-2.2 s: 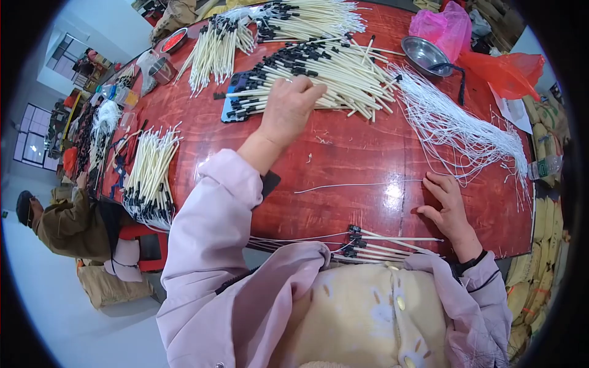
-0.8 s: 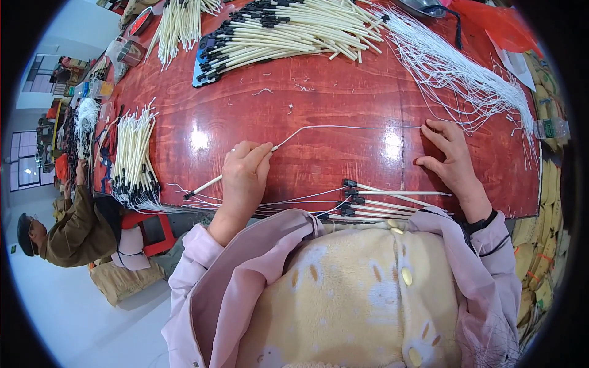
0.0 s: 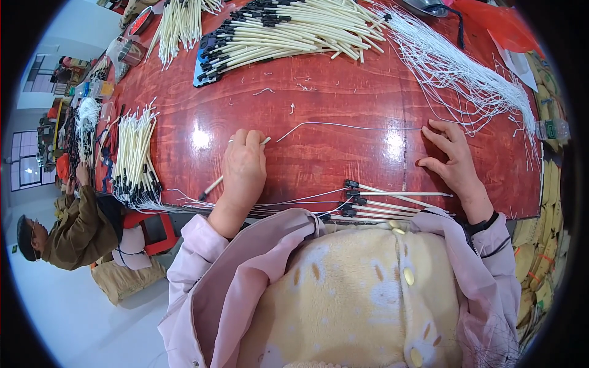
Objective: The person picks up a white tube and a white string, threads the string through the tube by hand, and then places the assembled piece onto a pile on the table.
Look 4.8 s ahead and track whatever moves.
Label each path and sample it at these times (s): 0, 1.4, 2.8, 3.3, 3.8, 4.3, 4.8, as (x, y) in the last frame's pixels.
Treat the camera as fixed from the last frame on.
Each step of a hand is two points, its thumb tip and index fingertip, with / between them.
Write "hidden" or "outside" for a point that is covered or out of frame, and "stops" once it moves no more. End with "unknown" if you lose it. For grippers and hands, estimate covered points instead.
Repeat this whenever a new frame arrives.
white tube with black tip: (234, 169) hidden (245, 150) (253, 148) (353, 126) (352, 126) (347, 127)
white string: (364, 128) (364, 128) (364, 128) (379, 132) (461, 142) (423, 135) (422, 134)

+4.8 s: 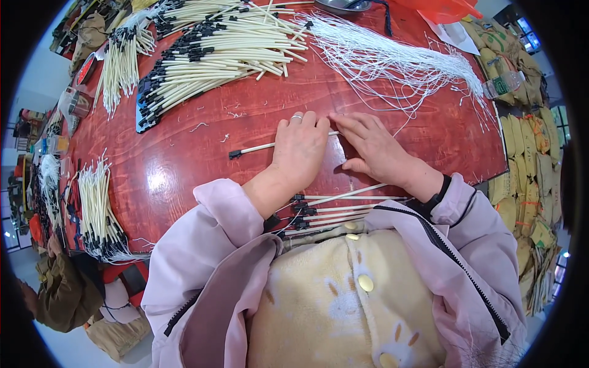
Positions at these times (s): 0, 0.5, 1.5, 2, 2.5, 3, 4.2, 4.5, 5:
white tube with black tip: (284, 143) (273, 152) (259, 152) (244, 158) (262, 150) (262, 150) (262, 150) (264, 149) (263, 154)
white string: (354, 132) (352, 125) (350, 127) (343, 131) (332, 126) (344, 126) (348, 130) (344, 129) (337, 127)
left hand: (317, 136)/(320, 129) (316, 134)/(318, 127) (315, 136)/(314, 128) (291, 148)/(288, 140) (308, 140)/(306, 132) stops
right hand: (344, 170)/(337, 122) (351, 171)/(346, 122) (348, 175)/(338, 129) (343, 182)/(327, 134) (338, 185)/(322, 134) (330, 183)/(315, 128) (329, 172)/(318, 118) (332, 178)/(320, 125) (333, 170)/(325, 117)

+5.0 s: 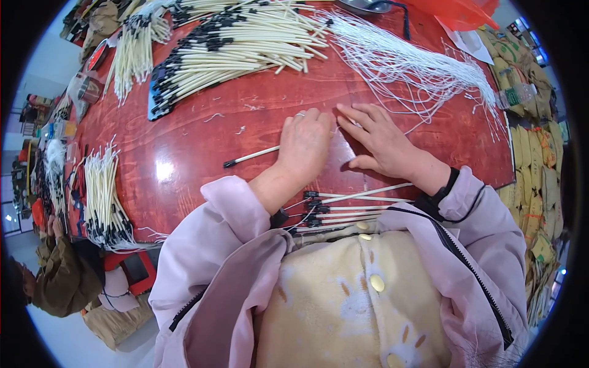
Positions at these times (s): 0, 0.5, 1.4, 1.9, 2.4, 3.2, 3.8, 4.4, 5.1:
white tube with black tip: (279, 147) (285, 146) (284, 142) (280, 147) (283, 148) (289, 145) (285, 151) (286, 150) (301, 140)
white string: (354, 125) (398, 134) (363, 131) (360, 131) (357, 132) (373, 129) (357, 134) (357, 137) (363, 136)
left hand: (326, 135)/(326, 129) (334, 132)/(332, 126) (334, 133)/(333, 128) (333, 139)/(342, 120) (333, 140)/(338, 109) (340, 145)/(347, 106) (335, 137)/(339, 98) (338, 144)/(344, 104) (246, 155)/(224, 139)
right hand: (349, 168)/(344, 115) (343, 177)/(339, 127) (347, 137)/(342, 125) (350, 135)/(348, 131) (352, 139)/(350, 135) (353, 142)/(353, 136) (357, 148)/(361, 125) (358, 145)/(354, 137) (363, 144)/(364, 136)

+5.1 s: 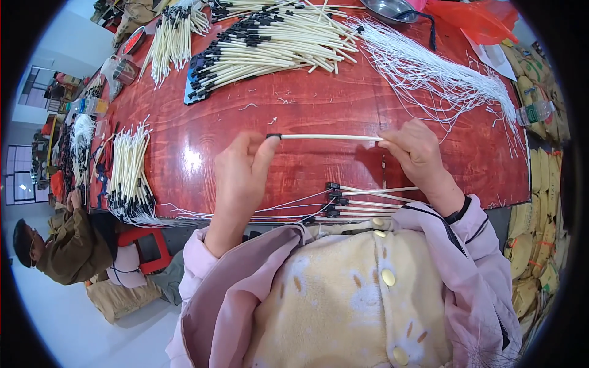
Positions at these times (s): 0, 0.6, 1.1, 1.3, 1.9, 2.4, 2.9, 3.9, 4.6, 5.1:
white tube with black tip: (326, 136) (327, 146) (379, 191) stops
white string: (385, 140) (256, 152) (254, 210) (270, 208) hidden hidden hidden hidden hidden hidden
white tube with black tip: hidden hidden hidden hidden hidden hidden hidden (250, 101) (218, 179) (223, 178)
white string: hidden hidden hidden (426, 119) (412, 125) (368, 135) (352, 143) stops
left hand: (274, 143)/(254, 127) (242, 147)/(247, 156) (164, 207)/(159, 210) (188, 170)/(178, 157) (393, 130)/(391, 123) (299, 142)/(286, 151) (278, 79)/(271, 69) (280, 97)/(277, 91) (241, 167)/(242, 165) unknown
right hand: (383, 144)/(384, 136) (391, 153)/(393, 145) (430, 194)/(427, 171) (427, 170)/(429, 136) (409, 169)/(416, 134) (403, 166)/(403, 134) (401, 167)/(403, 135) (398, 166)/(402, 135) (400, 161)/(401, 134) (400, 161)/(401, 134)

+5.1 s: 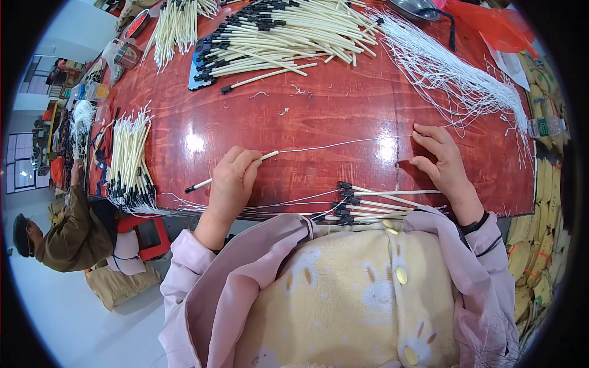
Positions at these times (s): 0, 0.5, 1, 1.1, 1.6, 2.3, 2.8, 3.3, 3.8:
white tube with black tip: (229, 170) (235, 170) (326, 140) (333, 140) (353, 155) (390, 191) stops
white string: (368, 139) (368, 139) (382, 134) (389, 137) (274, 154) (310, 198) hidden hidden hidden
white string: hidden hidden hidden hidden hidden (421, 121) (420, 122) (402, 120) (365, 132)
right hand: (414, 163)/(417, 134) (413, 166)/(417, 136) (382, 166)/(382, 120) (389, 161)/(390, 121) (402, 161)/(404, 158) (415, 169)/(427, 135) (420, 171)/(432, 141) (421, 166)/(430, 138) (406, 164)/(407, 130)

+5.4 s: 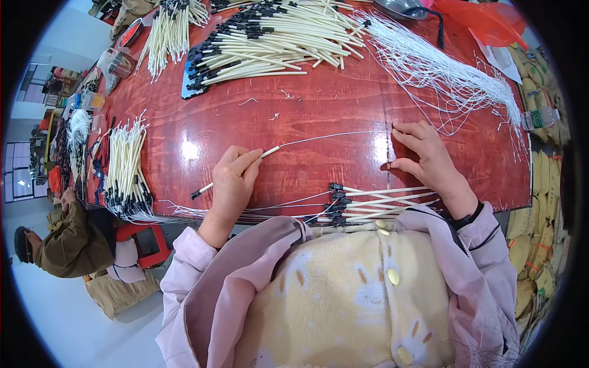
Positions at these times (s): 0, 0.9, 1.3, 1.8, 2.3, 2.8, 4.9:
white tube with black tip: hidden (314, 153) (308, 152) (350, 151) (383, 183) stops
white string: (354, 132) (372, 137) (420, 131) (266, 160) (284, 191) hidden hidden
white string: hidden hidden hidden hidden (422, 109) (414, 127) (360, 130)
right hand: (396, 167)/(397, 133) (369, 161)/(368, 120) (356, 143)/(359, 137) (408, 158)/(417, 156) (417, 147)/(431, 111) (411, 174)/(420, 139) (395, 164)/(399, 127)

